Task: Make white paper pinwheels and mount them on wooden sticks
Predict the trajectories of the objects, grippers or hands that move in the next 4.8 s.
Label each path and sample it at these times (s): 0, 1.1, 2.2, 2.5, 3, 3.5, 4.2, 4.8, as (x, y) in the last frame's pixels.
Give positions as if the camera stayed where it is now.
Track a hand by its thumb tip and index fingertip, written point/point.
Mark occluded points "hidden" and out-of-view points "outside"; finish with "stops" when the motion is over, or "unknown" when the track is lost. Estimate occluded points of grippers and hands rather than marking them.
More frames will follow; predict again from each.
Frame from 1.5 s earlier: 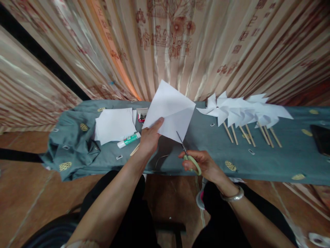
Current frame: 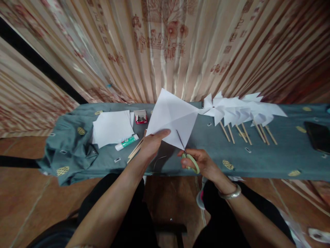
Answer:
white paper square with diagonal slits: (173, 120) (176, 122) (175, 122) (175, 123) (161, 119) (187, 152) (185, 128) (169, 117)
green-handled scissors: (186, 154) (187, 154) (187, 153) (187, 155) (207, 142) (213, 132) (212, 126) (193, 132)
left hand: (172, 130)/(167, 125) (174, 134)/(170, 132) (174, 134)/(169, 131) (174, 133)/(169, 129) (161, 128)/(157, 116) (180, 158)/(179, 149) (182, 137)/(184, 135) (169, 127)/(160, 116)
right hand: (179, 161)/(178, 159) (179, 161)/(181, 160) (178, 160)/(179, 159) (180, 161)/(178, 158) (197, 147)/(196, 145) (203, 139)/(203, 134) (198, 129)/(201, 128) (186, 135)/(185, 138)

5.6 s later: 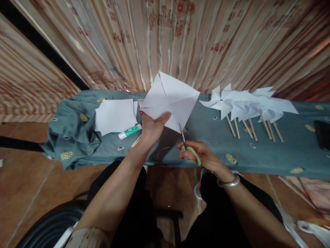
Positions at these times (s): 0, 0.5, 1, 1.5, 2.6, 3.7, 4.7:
white paper square with diagonal slits: (170, 103) (172, 104) (170, 103) (169, 104) (171, 107) (174, 110) (175, 113)
left hand: (171, 112)/(163, 104) (173, 114)/(164, 104) (171, 114)/(165, 109) (170, 114)/(162, 104) (172, 117)/(166, 109) (175, 119)/(168, 111) (176, 122)/(168, 112)

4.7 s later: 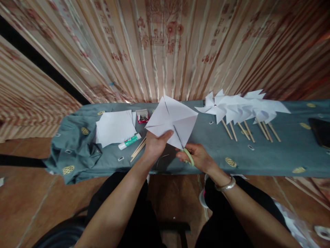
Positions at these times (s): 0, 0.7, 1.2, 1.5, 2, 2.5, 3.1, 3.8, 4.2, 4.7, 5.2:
white paper square with diagonal slits: (171, 122) (171, 122) (170, 122) (170, 122) (163, 122) (180, 145) (176, 122) (158, 115) (157, 113) (164, 117) (166, 118)
green-handled scissors: (184, 149) (184, 149) (184, 149) (183, 150) (197, 149) (203, 133) (201, 125) (185, 148) (185, 155) stops
left hand: (173, 130)/(165, 121) (173, 131)/(166, 121) (173, 131)/(165, 120) (173, 130)/(164, 119) (166, 130)/(158, 120) (174, 149)/(171, 137) (173, 133)/(174, 130) (163, 124)/(155, 114) (162, 123)/(150, 111) (168, 126)/(159, 113) (169, 128)/(159, 114)
right hand: (175, 156)/(178, 156) (175, 157)/(177, 156) (174, 156)/(179, 157) (174, 158)/(176, 156) (191, 155)/(190, 152) (196, 139)/(195, 135) (188, 128)/(190, 127) (180, 157)/(176, 152) (182, 164)/(178, 162) (186, 159)/(179, 159) (184, 160)/(179, 159)

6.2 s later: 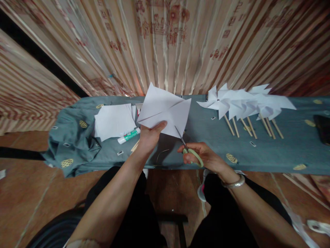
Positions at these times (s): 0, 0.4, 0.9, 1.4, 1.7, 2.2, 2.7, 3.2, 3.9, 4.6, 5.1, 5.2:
white paper square with diagonal slits: (165, 110) (164, 110) (167, 112) (166, 112) (169, 113) (168, 113) (170, 115) (171, 116) (171, 116) (170, 116) (172, 118) (172, 118)
left hand: (168, 121)/(158, 108) (168, 120)/(156, 107) (170, 123)/(159, 110) (170, 123)/(160, 110) (171, 124)/(160, 111) (171, 124)/(160, 110) (173, 127)/(165, 116) (174, 128)/(166, 117) (174, 127)/(166, 117) (174, 127)/(167, 117) (175, 129)/(170, 122) (175, 128)/(170, 123)

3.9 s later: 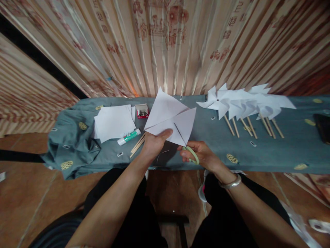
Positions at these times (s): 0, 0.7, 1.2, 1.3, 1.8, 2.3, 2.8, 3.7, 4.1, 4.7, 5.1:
white paper square with diagonal slits: (171, 117) (170, 117) (172, 119) (172, 119) (171, 118) (152, 117) (146, 116) (175, 134) (173, 139) stops
green-handled scissors: (186, 147) (187, 146) (190, 147) (191, 147) (192, 148) (204, 135) (181, 162) (214, 135) (219, 139) (209, 135) (209, 135)
left hand: (174, 128)/(166, 118) (174, 128)/(166, 118) (175, 130)/(170, 123) (175, 129)/(170, 124) (176, 128)/(169, 118) (158, 126)/(150, 115) (153, 127)/(143, 114) (179, 142)/(174, 140) (180, 181)/(174, 169) (132, 141)/(136, 135) (130, 141)/(133, 134)
right hand: (178, 156)/(179, 153) (178, 154)/(179, 154) (179, 153)/(180, 154) (180, 153)/(180, 154) (180, 154)/(180, 155) (204, 141)/(208, 132) (190, 163)/(183, 159) (210, 136)/(212, 136) (210, 134)/(209, 133) (179, 126)/(176, 126) (170, 126)/(167, 126)

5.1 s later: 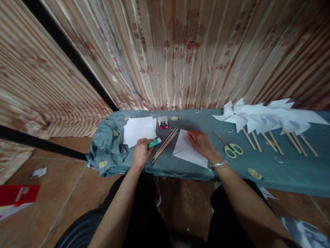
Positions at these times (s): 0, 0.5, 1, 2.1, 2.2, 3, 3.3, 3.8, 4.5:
green and white glue stick: (154, 143) (174, 143) (185, 136) (188, 138) (188, 138) (189, 138) (190, 138) (201, 130) (205, 135)
white glue stick cap: hidden hidden (175, 141) (179, 144) (178, 144) (180, 143) (181, 144) (176, 145) (163, 139)
left hand: (152, 147)/(155, 141) (175, 147)/(177, 140) (177, 147)/(175, 141) (183, 148)/(181, 143) (182, 149)/(180, 142) (185, 147)/(181, 141) (185, 146)/(182, 143) (181, 147)/(178, 145) (167, 141)/(167, 133)
right hand: (189, 135)/(185, 135) (179, 140)/(177, 138) (187, 135)/(185, 136) (191, 137)/(189, 137) (191, 138)/(188, 137) (196, 134)/(193, 135) (196, 132)/(193, 135) (209, 124)/(207, 129) (213, 128)/(208, 131)

